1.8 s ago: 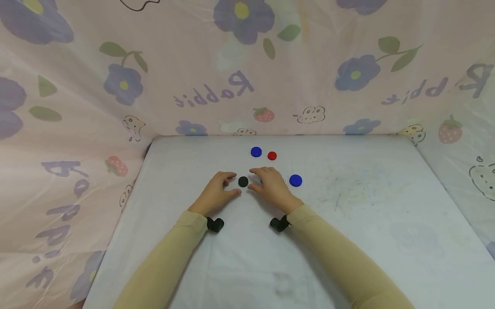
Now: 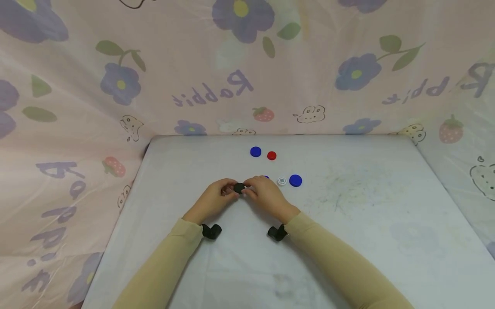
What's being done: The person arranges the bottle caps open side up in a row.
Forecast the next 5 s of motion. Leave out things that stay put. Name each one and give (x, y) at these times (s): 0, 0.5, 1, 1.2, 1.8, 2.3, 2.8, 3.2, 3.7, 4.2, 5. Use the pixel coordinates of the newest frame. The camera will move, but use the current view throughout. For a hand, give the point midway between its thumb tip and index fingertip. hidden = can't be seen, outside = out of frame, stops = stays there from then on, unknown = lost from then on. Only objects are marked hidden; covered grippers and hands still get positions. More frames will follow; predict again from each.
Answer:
left hand: (240, 190) (240, 189) (240, 186) (239, 186) (236, 186) (234, 186) (234, 192) (233, 194) (233, 194) (230, 192) (250, 183)
right hand: (244, 189) (246, 191) (245, 185) (245, 187) (245, 189) (242, 187) (239, 194) (238, 195) (238, 194) (239, 193) (272, 186)

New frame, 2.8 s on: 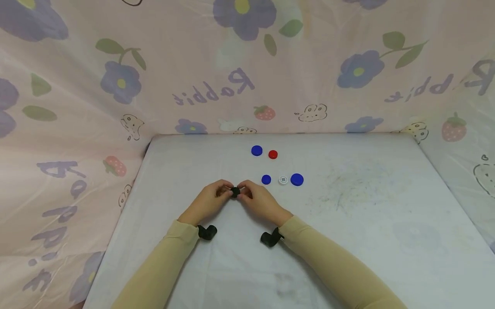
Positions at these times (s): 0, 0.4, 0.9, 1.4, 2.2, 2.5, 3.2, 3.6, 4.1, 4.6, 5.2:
small blue bottle cap: (266, 179) (266, 179) (266, 179) (266, 179) (266, 179) (266, 179) (266, 179) (265, 180) (262, 175) (251, 180) (250, 183)
left hand: (235, 191) (234, 193) (234, 193) (232, 191) (251, 183) (261, 180) (265, 180) (265, 182) (264, 176) (252, 182) (251, 184)
right hand: (240, 193) (239, 194) (239, 193) (240, 193) (273, 185) (276, 180) (273, 180) (269, 181) (266, 176) (255, 182) (255, 183)

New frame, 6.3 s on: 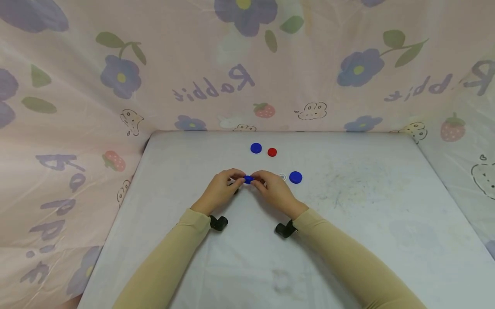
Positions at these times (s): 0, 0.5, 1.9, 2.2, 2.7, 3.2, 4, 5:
small blue bottle cap: (248, 179) (246, 182) (241, 190) stops
left hand: (247, 179) (245, 180) (240, 190) (240, 190) (252, 184) (277, 182) (282, 180) (282, 181)
right hand: (253, 180) (251, 183) (245, 193) (245, 193) (262, 187) (286, 178) stops

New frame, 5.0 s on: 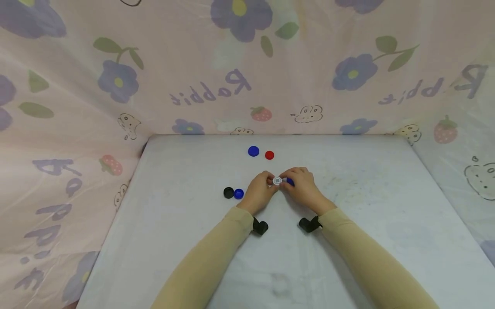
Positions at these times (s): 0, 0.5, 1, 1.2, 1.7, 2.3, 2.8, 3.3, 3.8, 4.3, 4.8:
white bottle cap: (277, 181) (268, 180) (259, 184) (258, 183) (256, 184) (255, 183) (255, 184) (253, 186) (251, 191) stops
left hand: (279, 183) (270, 184) (259, 187) (257, 186) (256, 185) (254, 185) (253, 184) (252, 189) (252, 193) (251, 194) (248, 195)
right hand: (283, 182) (272, 181) (263, 186) (262, 186) (260, 186) (259, 187) (258, 185) (257, 187) (254, 194) stops

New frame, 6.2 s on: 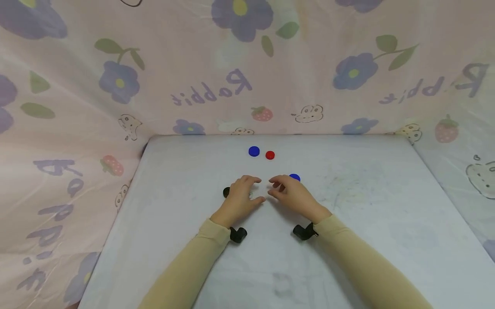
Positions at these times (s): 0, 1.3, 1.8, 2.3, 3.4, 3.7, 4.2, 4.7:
large blue bottle cap: (295, 178) (293, 180) (291, 184) (291, 184) (291, 186) (290, 185) (282, 179) (274, 178)
left hand: (265, 190) (293, 188) (293, 186) (293, 186) (293, 188) (294, 186) (284, 180) (275, 180)
right hand: (271, 188) (294, 180) (294, 183) (294, 185) (294, 185) (294, 183) (289, 179) (281, 177)

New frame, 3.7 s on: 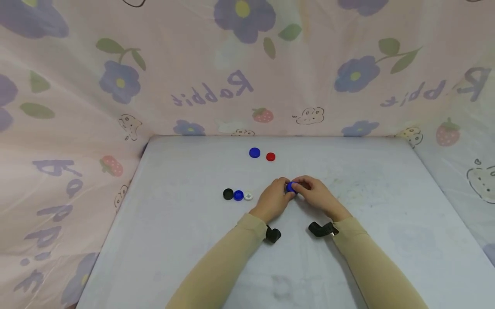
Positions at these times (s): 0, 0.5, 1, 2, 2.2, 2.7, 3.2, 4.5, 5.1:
large blue bottle cap: (291, 187) (283, 181) (275, 180) (277, 181) (277, 181) (273, 178) (265, 183) (251, 191) (251, 195)
left hand: (294, 188) (285, 182) (275, 182) (275, 183) (275, 183) (271, 177) (264, 181) (250, 193) (250, 198)
right hand: (294, 185) (289, 181) (282, 179) (284, 180) (285, 180) (279, 178) (270, 186) (255, 192) (256, 197)

